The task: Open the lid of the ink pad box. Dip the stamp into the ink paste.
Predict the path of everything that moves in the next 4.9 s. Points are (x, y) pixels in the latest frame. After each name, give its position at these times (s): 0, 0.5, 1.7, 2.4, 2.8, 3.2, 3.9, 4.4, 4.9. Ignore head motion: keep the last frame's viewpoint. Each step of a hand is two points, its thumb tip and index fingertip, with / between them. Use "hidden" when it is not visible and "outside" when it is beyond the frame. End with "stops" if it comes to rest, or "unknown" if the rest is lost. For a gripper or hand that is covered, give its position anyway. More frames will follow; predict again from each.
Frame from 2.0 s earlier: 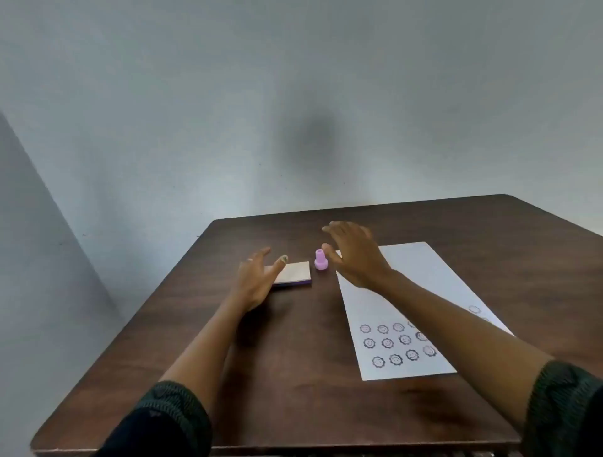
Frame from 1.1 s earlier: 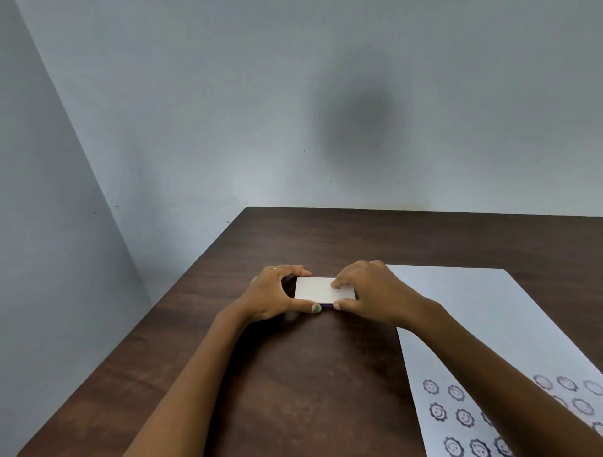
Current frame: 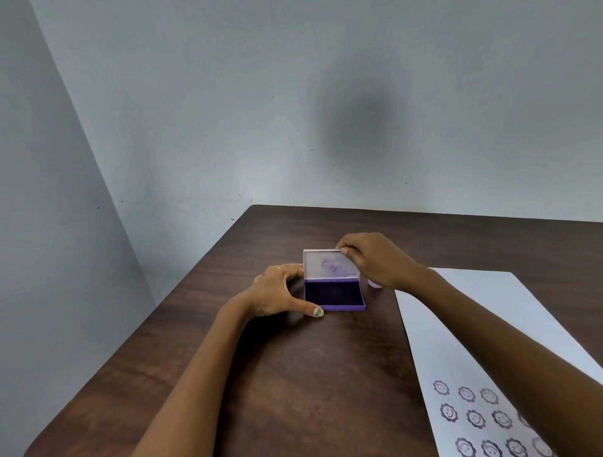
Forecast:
purple ink pad box with white lid: (334, 285) (332, 284) (332, 290) (333, 301) (336, 323) (360, 332) stops
small pink stamp: (374, 284) (374, 284) (374, 284) (383, 294) (383, 310) (383, 308) (393, 274) (396, 267) (429, 267)
pink stamp cap with yellow smiley: (376, 286) (376, 286) (376, 286) (381, 307) (382, 323) (382, 322) (383, 275) (380, 264) (385, 298)
left hand: (325, 310)/(321, 273) (323, 312)/(308, 257) (323, 311)/(313, 262) (315, 323)/(317, 287) (306, 346)/(315, 303) (322, 330)/(318, 289) (390, 279)/(384, 260) (384, 266)/(381, 253) (400, 312)/(389, 294)
right hand: (341, 246)/(334, 251) (338, 247)/(335, 251) (366, 261)/(362, 252) (373, 291)/(367, 280) (371, 310)/(368, 291) (371, 308)/(372, 291) (400, 266)/(388, 270) (402, 268)/(398, 254) (424, 258)/(435, 255)

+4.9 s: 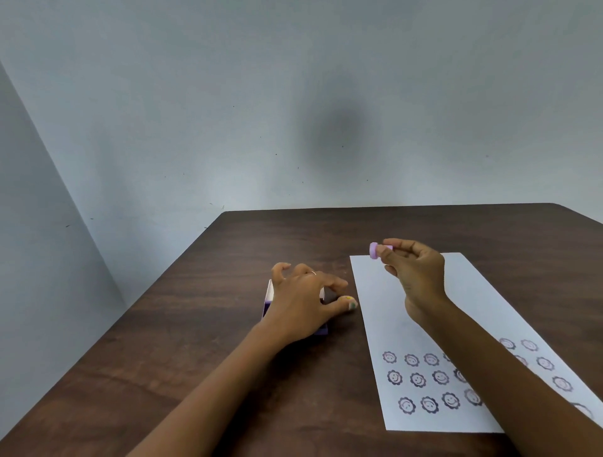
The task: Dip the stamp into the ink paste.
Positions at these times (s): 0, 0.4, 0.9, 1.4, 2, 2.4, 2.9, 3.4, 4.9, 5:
purple ink pad box with white lid: (269, 300) (269, 300) (260, 335) (254, 337) (261, 337) (269, 330) (275, 329) (274, 330) (294, 308) (294, 308)
small pink stamp: (379, 251) (350, 261) (274, 305) (268, 317) (268, 320) (268, 321) (268, 321) (268, 321) (367, 258) (386, 255)
pink stamp cap with yellow smiley: (336, 280) (343, 303) stops
left hand: (354, 293)/(346, 279) (274, 321)/(277, 289) (262, 333)/(271, 281) (261, 333)/(271, 283) (262, 333)/(271, 285) (262, 333)/(271, 285) (262, 333)/(270, 286) (262, 335)/(271, 286) (285, 296)/(277, 263) (299, 283)/(286, 254)
right hand: (373, 242)/(384, 239) (344, 257)/(352, 246) (269, 308)/(270, 288) (265, 315)/(262, 297) (262, 310)/(260, 302) (264, 312)/(260, 301) (264, 314)/(259, 302) (263, 315)/(259, 305) (378, 259)/(368, 256) (397, 257)/(385, 253)

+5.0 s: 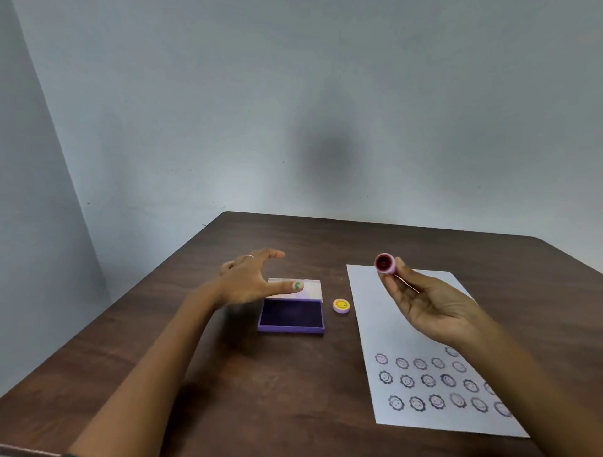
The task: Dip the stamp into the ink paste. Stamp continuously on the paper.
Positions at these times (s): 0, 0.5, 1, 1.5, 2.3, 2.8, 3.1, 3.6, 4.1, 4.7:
small pink stamp: (385, 264) (459, 282) (440, 323) (428, 337) (427, 341) (425, 343) (424, 343) (423, 343) (423, 344) (464, 285)
left hand: (301, 282)/(287, 255) (419, 339)/(400, 294) (401, 347)/(391, 299) stops
right hand: (396, 265)/(384, 261) (474, 278)/(459, 269) (451, 321)/(435, 305) (433, 334)/(420, 316) (428, 339)/(416, 321) (429, 340)/(418, 321) (429, 337)/(418, 322) (430, 337)/(419, 322) (430, 338)/(420, 326) (483, 286)/(475, 275)

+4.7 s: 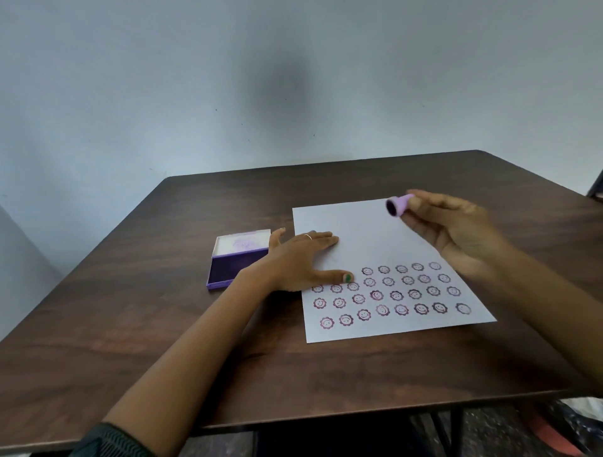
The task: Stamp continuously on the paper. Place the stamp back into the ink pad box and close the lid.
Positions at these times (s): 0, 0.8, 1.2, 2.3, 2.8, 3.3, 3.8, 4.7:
small pink stamp: (399, 204) (360, 188) (352, 192) (321, 196) (324, 195) (322, 202) (308, 226) (273, 239)
pink stamp cap with yellow smiley: hidden (288, 249) (290, 249) (309, 197) (313, 198) (312, 206) (305, 233) (285, 247)
left hand: (350, 275)/(337, 235) (301, 217)/(296, 205) (299, 245)/(294, 238) (307, 200)/(307, 187) (308, 202)/(306, 186) (312, 208)/(309, 199) (245, 212)/(229, 212) (235, 286)/(221, 218)
right hand: (414, 202)/(408, 194) (369, 184)/(368, 181) (361, 188)/(359, 183) (336, 199)/(329, 184) (336, 200)/(329, 186) (328, 204)/(327, 190) (312, 220)/(313, 207) (261, 213)/(262, 207)

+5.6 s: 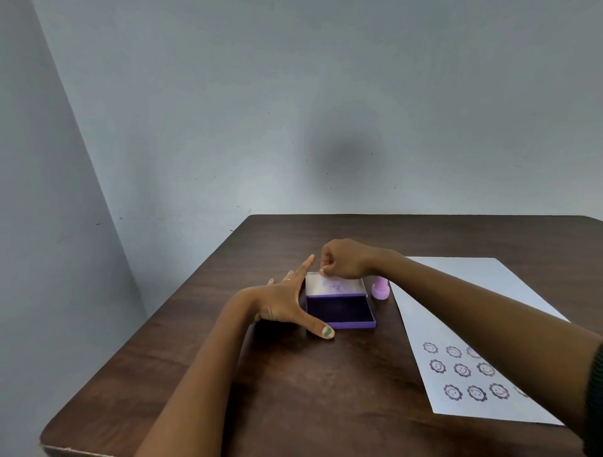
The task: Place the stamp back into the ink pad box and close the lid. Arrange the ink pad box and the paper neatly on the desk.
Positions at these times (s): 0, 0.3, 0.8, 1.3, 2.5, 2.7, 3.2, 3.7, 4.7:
purple ink pad box with white lid: (338, 302) (338, 296) (337, 306) (333, 308) (330, 309) (328, 309) (328, 305) (337, 301) (348, 289)
left hand: (332, 329)/(316, 255) (334, 330)/(301, 243) (330, 331)/(305, 247) (328, 329)/(334, 290) (315, 328)/(327, 284) (314, 327)/(325, 283) (336, 325)/(342, 283) (343, 314)/(344, 278) (353, 305)/(349, 269)
right hand: (321, 269)/(328, 271) (328, 256)/(324, 256) (332, 291)/(322, 283) (331, 298)/(322, 287) (343, 316)/(327, 288) (349, 316)/(326, 290) (350, 312)/(336, 307) (347, 298)/(337, 290) (368, 294)/(371, 254)

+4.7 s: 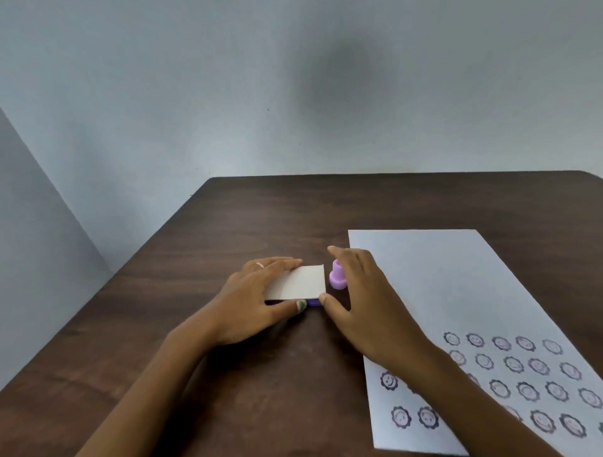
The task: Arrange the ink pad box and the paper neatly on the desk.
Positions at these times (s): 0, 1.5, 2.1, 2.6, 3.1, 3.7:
purple ink pad box with white lid: (298, 285) (287, 266) (270, 241) stops
small pink stamp: (338, 274) (334, 263) (321, 232) stops
left hand: (305, 301)/(305, 255) (284, 284)/(298, 267) (282, 256)/(283, 230) (285, 258)/(284, 230) (283, 263)/(285, 236) (284, 265)/(285, 237)
right hand: (320, 291)/(326, 241) (336, 253)/(338, 271) (318, 223)/(321, 230) (315, 224)/(327, 216) (373, 244)/(395, 235) (370, 251)/(391, 236)

